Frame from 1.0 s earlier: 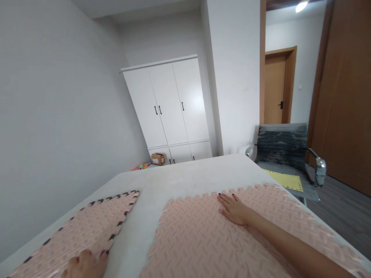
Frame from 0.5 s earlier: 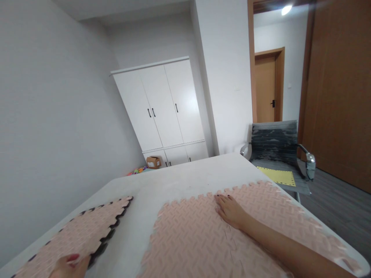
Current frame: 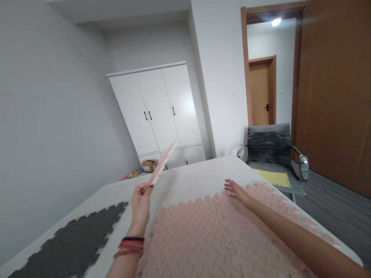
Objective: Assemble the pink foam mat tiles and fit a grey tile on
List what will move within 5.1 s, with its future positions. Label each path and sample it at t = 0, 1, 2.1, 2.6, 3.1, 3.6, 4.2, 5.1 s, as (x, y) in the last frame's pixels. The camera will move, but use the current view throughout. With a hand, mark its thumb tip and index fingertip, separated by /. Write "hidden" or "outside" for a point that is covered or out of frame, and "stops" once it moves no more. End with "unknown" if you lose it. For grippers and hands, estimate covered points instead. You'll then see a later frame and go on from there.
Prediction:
pink foam mat tile: (164, 161) (230, 174) stops
left hand: (151, 186)/(149, 185) (219, 195)/(222, 192) (237, 198)/(231, 191) (239, 199)/(230, 190) (239, 200)/(229, 191) (239, 201)/(229, 191) (239, 203)/(229, 196) (221, 205)/(216, 193)
right hand: (230, 180)/(225, 181) (255, 178)/(254, 175) (252, 179)/(252, 178) (243, 187)/(238, 183) (245, 191)/(242, 190) (252, 191)/(248, 189) (258, 188)/(258, 183) (255, 191)/(251, 184)

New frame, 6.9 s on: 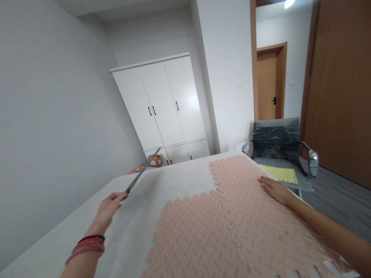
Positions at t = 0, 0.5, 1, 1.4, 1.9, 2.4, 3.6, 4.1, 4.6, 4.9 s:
grey foam mat tile: (143, 170) (195, 179) stops
left hand: (128, 192)/(125, 197) (172, 201)/(174, 195) (168, 199)/(171, 194) (169, 196)/(172, 193) (176, 207)/(179, 200) (180, 206)/(182, 198) (203, 196)/(206, 192) (212, 190)/(214, 186) (216, 187)/(219, 185) (220, 190)/(220, 184)

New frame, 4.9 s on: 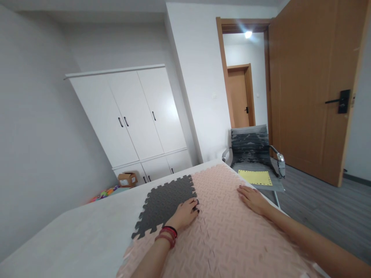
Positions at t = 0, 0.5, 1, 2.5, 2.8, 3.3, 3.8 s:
left hand: (198, 212)/(199, 203) (196, 206)/(197, 198) (196, 200)/(195, 198) (196, 186)/(192, 179) (196, 183)/(192, 176) (189, 180)/(189, 175) (185, 207)/(189, 198)

